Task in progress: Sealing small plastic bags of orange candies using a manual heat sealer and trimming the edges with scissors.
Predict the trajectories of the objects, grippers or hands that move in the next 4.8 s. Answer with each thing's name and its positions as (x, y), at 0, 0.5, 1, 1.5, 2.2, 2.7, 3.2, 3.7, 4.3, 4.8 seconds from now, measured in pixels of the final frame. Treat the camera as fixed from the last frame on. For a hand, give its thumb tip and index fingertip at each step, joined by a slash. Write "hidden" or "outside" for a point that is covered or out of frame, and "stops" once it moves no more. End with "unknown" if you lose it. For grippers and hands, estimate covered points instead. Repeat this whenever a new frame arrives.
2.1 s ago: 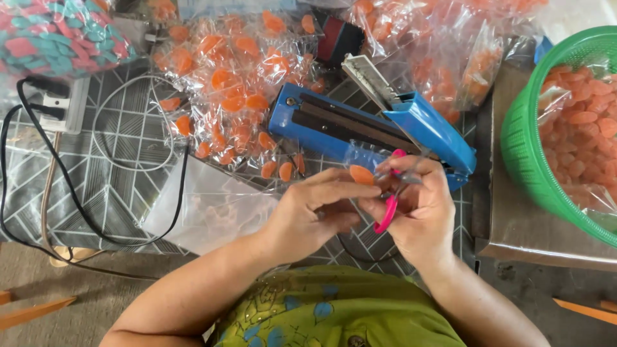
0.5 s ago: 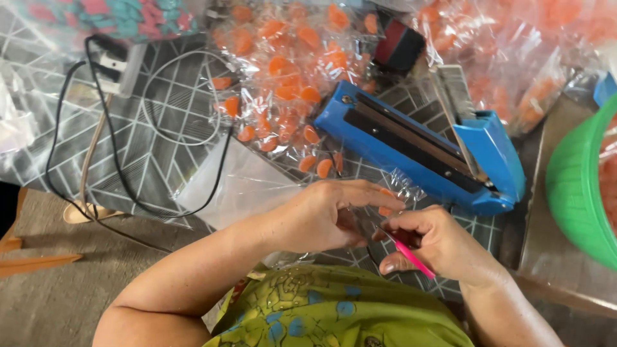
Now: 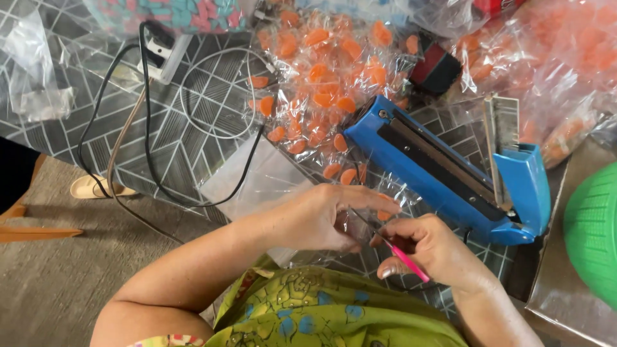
pink-handled scissors: (398, 253) (404, 254) (430, 224) (444, 236) stops
sealed packet with orange candy: (387, 205) (376, 181) hidden hidden hidden hidden hidden hidden hidden hidden
small clear plastic bag: hidden hidden (357, 201) (358, 200) (419, 199) (436, 207) (456, 216) (469, 226) (475, 230) (469, 223)
orange candy slice: hidden hidden hidden hidden hidden hidden hidden hidden (514, 227) (449, 222)
left hand: (357, 249)/(396, 211) (356, 224)/(391, 180) (375, 185)/(351, 186) (351, 218)/(349, 175) (415, 193)/(410, 196) (427, 200)/(426, 198) (452, 209)/(448, 205) (461, 214)/(472, 202) (462, 221)/(480, 201) (469, 246)/(480, 172)
right hand: (379, 274)/(376, 246) (389, 282)/(381, 235) (416, 238)/(418, 229) (384, 204)/(383, 197) (427, 210)/(430, 207) (438, 218)/(458, 201) (530, 242)/(533, 233) outside (521, 236)/(518, 224) (498, 239)/(501, 231)

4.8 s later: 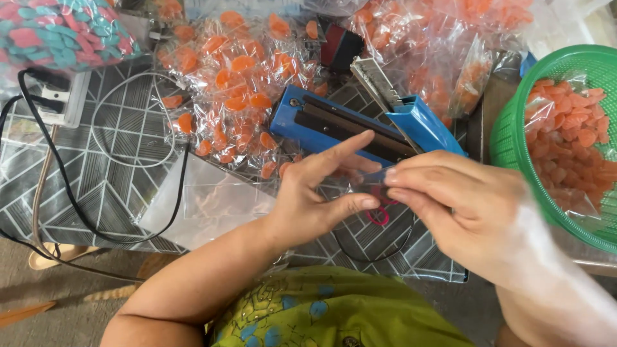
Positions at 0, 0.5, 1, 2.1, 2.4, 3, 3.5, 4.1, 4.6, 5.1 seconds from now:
small clear plastic bag: (366, 185) (373, 196) (312, 155) (372, 155) (375, 159) (373, 159) (373, 157) (373, 156) (372, 146) (375, 139)
orange candy slice: (364, 188) (333, 195) (310, 201) (376, 153) stops
blue heat sealer: (371, 131) (371, 131) (371, 131) (359, 132) (358, 131) (356, 131) (357, 131) (356, 131) (360, 134) (369, 131)
left hand: (373, 207)/(367, 135) (352, 224)/(357, 212) (308, 196)/(315, 193) (378, 161)/(368, 171) (379, 161)/(371, 169) (380, 168)/(372, 173) (379, 166)/(367, 177) (378, 161)/(371, 173) (379, 159)/(375, 171) (378, 164)/(373, 172)
right hand: (392, 193)/(391, 185) (400, 185)/(405, 184) (395, 100)/(418, 56) (359, 95)/(354, 54) (353, 98)/(353, 57) (347, 95)/(347, 64) (347, 95)/(349, 65) (347, 94)/(349, 68) (374, 98)/(372, 61) (405, 169)/(394, 140)

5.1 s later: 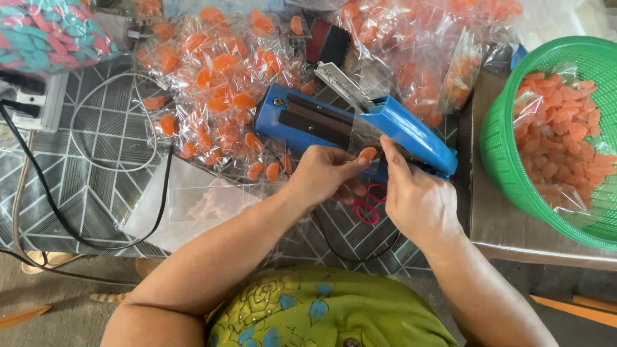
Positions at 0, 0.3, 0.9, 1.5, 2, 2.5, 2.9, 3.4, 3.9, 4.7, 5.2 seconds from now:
small clear plastic bag: (365, 138) (359, 136) (367, 135) (363, 143) (371, 141) (373, 154) (372, 157) (372, 159) (372, 158) (375, 145) (372, 143)
left hand: (369, 163)/(365, 171) (368, 162)/(364, 171) (370, 160)/(358, 174) (360, 166)/(358, 181) (371, 161)/(369, 173) (375, 157)/(369, 176) (379, 161)/(368, 180) (378, 171)/(371, 182) (376, 170)/(371, 179) (373, 166)/(369, 176) (372, 167)/(370, 172)
right hand: (397, 168)/(384, 138) (378, 159)/(359, 131) (395, 172)/(379, 138) (444, 93)/(455, 50) (412, 76)/(399, 31) (358, 83)/(361, 51) (343, 87)/(355, 58) (344, 87)/(353, 63) (344, 87)/(352, 68) (429, 125)/(433, 106) (395, 169)/(380, 137)

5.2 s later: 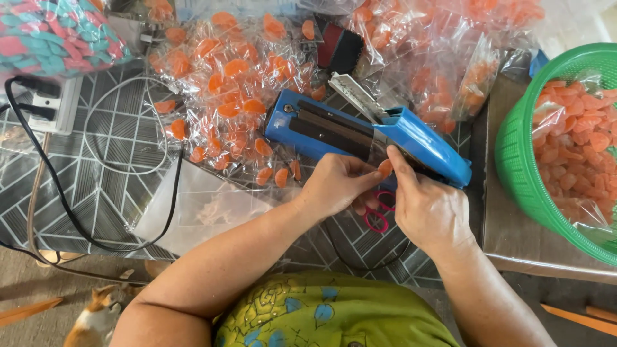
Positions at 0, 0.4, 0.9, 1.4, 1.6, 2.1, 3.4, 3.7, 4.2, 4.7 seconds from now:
small clear plastic bag: (384, 151) (383, 151) (385, 152) (378, 162) (376, 164) (373, 172) (381, 171) (381, 164) (385, 144) (382, 144)
orange candy slice: (386, 168) (386, 166) (386, 165) (376, 176) (375, 176) (373, 176) (381, 175) (380, 169) stops
blue heat sealer: (369, 138) (369, 138) (369, 138) (364, 143) (361, 142) (354, 143) (360, 137) (363, 135) (381, 142) (381, 142)
left hand: (384, 176)/(381, 180) (383, 174)/(381, 182) (383, 173)/(382, 181) (378, 180)/(375, 191) (377, 179)/(376, 190) (376, 183)/(371, 186) (380, 185)/(381, 182) stops
right hand: (407, 179)/(392, 146) (409, 176)/(390, 143) (448, 172)/(458, 171) (399, 79)/(389, 42) (384, 82)/(390, 43) (367, 84)/(377, 70) (373, 84)/(386, 86) (377, 86)/(381, 87) (430, 148)/(439, 152) (398, 169)/(388, 133)

